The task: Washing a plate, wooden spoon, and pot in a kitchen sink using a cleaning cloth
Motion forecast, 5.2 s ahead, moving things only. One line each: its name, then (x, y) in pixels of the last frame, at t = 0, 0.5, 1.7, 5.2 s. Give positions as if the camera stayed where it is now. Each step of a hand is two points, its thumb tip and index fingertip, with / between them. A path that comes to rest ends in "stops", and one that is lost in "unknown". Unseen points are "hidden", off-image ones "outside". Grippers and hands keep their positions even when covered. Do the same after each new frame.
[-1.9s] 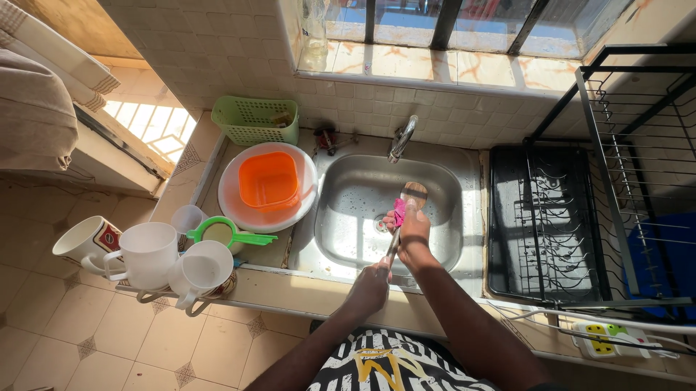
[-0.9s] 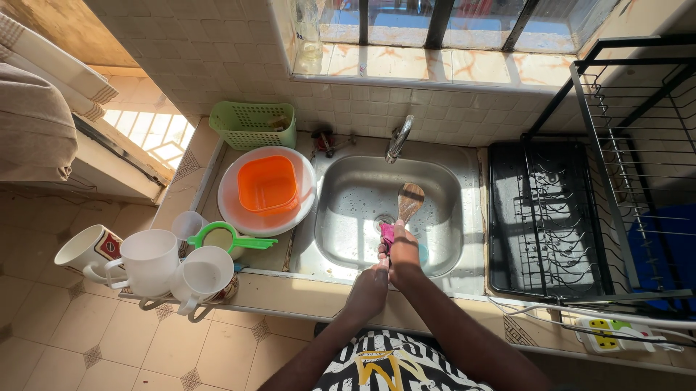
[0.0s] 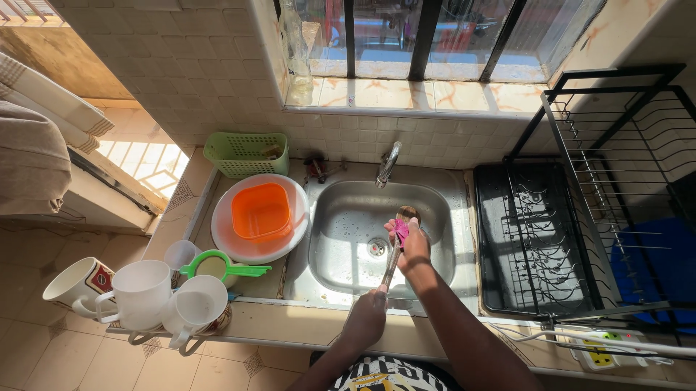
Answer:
wooden spoon: (395, 254) (393, 253) (393, 255) (378, 255)
pink cleaning cloth: (401, 230) (397, 233) (411, 212) hidden
left hand: (381, 286)/(383, 311) (380, 285)/(383, 309) (378, 287)/(374, 312) (339, 284)/(353, 308)
right hand: (413, 220)/(395, 222) (406, 225)/(391, 226) (423, 205)/(397, 212) (357, 270)/(359, 289)

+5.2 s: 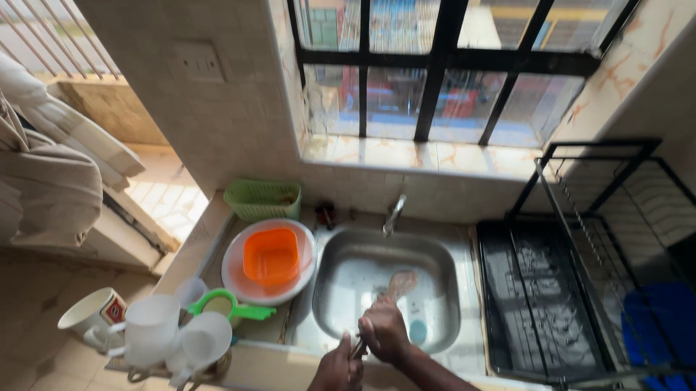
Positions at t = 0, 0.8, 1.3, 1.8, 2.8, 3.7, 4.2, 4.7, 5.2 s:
wooden spoon: (384, 305) (390, 317) (382, 310) (383, 307) (385, 310) (412, 312) (403, 297) (407, 304) (401, 297)
pink cleaning cloth: hidden (388, 330) (426, 324) (413, 313) (397, 309) (416, 293) (394, 300) (412, 288) (380, 318)
left hand: (344, 334)/(357, 362) (366, 334)/(376, 361) (365, 334)/(373, 350) (367, 332)/(373, 345) (372, 340)/(375, 346) (387, 352)/(393, 364) (377, 335)/(378, 354) (387, 340)/(385, 363) (381, 340)/(383, 356)
right hand: (363, 319)/(364, 340) (391, 308)/(384, 335) (433, 310)/(423, 315) (407, 317)/(411, 305) (421, 293)/(398, 289) (421, 277)/(414, 293) (401, 283)/(398, 305) (421, 269)/(414, 287) (390, 298)/(380, 315)

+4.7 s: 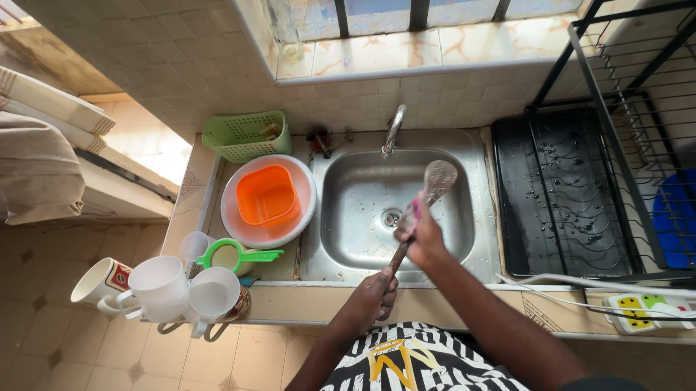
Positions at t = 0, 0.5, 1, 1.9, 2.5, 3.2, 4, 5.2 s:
wooden spoon: (409, 230) (402, 223) (413, 227) (410, 217) (408, 219) (405, 214) (350, 236) (337, 246)
pink cleaning cloth: (413, 212) (382, 248) (393, 245) (385, 240) (383, 248) (378, 255) (398, 264) (387, 273)
left hand: (390, 268)/(391, 289) (385, 269)/(390, 281) (394, 275)/(390, 283) (385, 267)/(395, 265) (384, 263)/(393, 271) (382, 266)/(379, 278) (325, 235)/(349, 223) (270, 239)/(315, 220)
right hand: (422, 191)/(416, 211) (390, 227)/(382, 244) (399, 226)/(391, 245) (392, 224)/(389, 249) (387, 228)/(385, 260) (383, 234)/(384, 261) (376, 265)/(396, 271) (364, 277)/(383, 283)

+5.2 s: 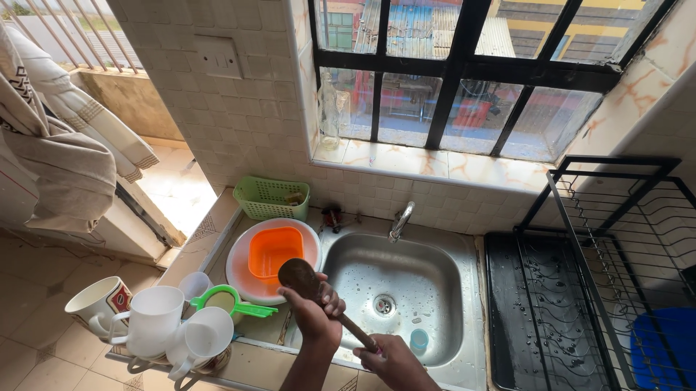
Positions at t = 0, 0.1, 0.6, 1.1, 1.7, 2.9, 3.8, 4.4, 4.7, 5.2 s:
wooden spoon: (335, 312) (338, 308) (348, 306) (355, 297) (354, 291) (352, 340) (358, 333) (357, 335) (353, 340) (349, 346)
pink cleaning cloth: (377, 351) (379, 344) (387, 346) (379, 347) (376, 348) (421, 334) (374, 297) (388, 281) (368, 298) (367, 292)
left hand: (275, 291)/(321, 281) (280, 285)/(326, 281) (318, 274)/(335, 281) (332, 249)/(347, 276) (346, 275)/(358, 271) (363, 328)/(373, 322) (369, 325)/(378, 309) (366, 327)/(374, 310) (366, 326)/(374, 310) (360, 333)/(367, 316)
right hand: (354, 351)/(372, 361) (359, 346)/(372, 360) (364, 351)/(376, 366) (360, 350)/(372, 367) (361, 350)/(370, 362) (425, 332)/(422, 320) (382, 300)/(381, 298) (388, 286)/(385, 287) (373, 298)/(372, 299) (368, 297)/(369, 297)

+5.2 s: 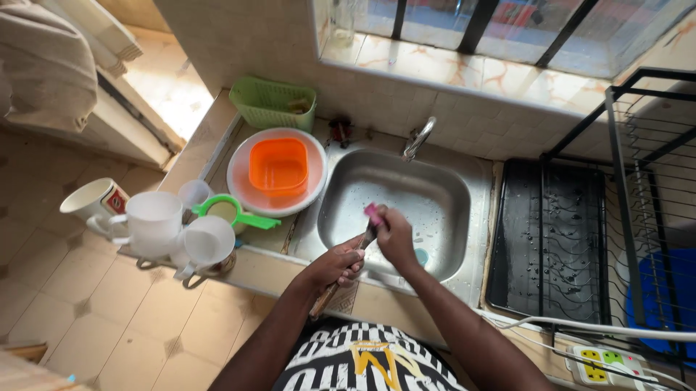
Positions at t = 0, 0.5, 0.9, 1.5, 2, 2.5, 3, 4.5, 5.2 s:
wooden spoon: (351, 264) (345, 265) (343, 263) (351, 260) (342, 245) (331, 238) (331, 238) (357, 245) (361, 245)
pink cleaning cloth: (373, 214) (357, 227) (374, 208) (394, 217) (391, 224) (392, 225) (388, 227) (407, 178) (394, 181)
left hand: (364, 253)/(371, 237) (360, 259)/(365, 243) (356, 259)/(361, 239) (362, 259)/(366, 235) (349, 238)/(361, 220) (335, 227)/(350, 203) (334, 224)/(351, 201) (362, 229)/(370, 240) (373, 238)/(370, 243)
right hand: (373, 219)/(374, 219) (362, 233)/(362, 233) (372, 214)/(373, 215) (397, 215)/(396, 214) (397, 215)/(395, 212) (400, 214)/(398, 212) (395, 217)/(393, 215) (409, 176)/(407, 174) (388, 188)/(390, 188)

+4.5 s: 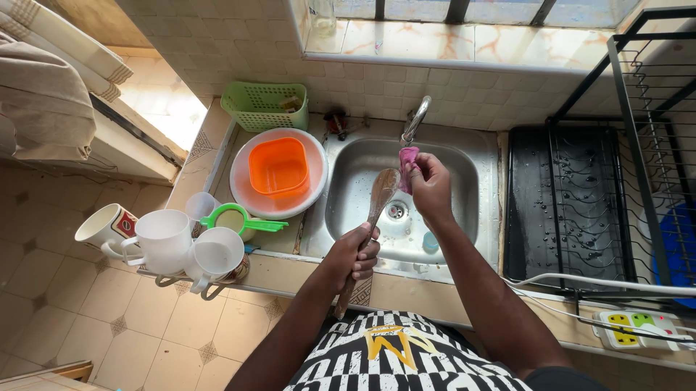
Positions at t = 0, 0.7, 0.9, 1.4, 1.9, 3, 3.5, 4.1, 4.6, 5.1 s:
wooden spoon: (364, 241) (369, 240) (367, 227) (372, 234) (378, 230) (409, 226) (401, 229) (416, 238) (412, 239) (371, 240)
pink cleaning cloth: (408, 167) (394, 171) (362, 208) (394, 171) (405, 206) (431, 182) (398, 215) (441, 198) (450, 184) (422, 213)
left hand: (368, 224)/(377, 234) (379, 232)/(378, 237) (370, 231)/(371, 236) (376, 241)/(372, 228) (380, 240)/(371, 220) (402, 256)/(399, 224) (394, 245)/(399, 232) (407, 255)/(409, 236) (396, 260)/(402, 238) (352, 248)/(362, 241)
right hand: (410, 164)/(407, 163) (389, 179)/(392, 180) (366, 208)/(368, 209) (393, 176)/(395, 177) (415, 187)/(419, 186) (443, 169)/(419, 177) (418, 202)/(395, 209) (459, 194)/(436, 193) (467, 172)/(449, 182) (415, 196)/(426, 215)

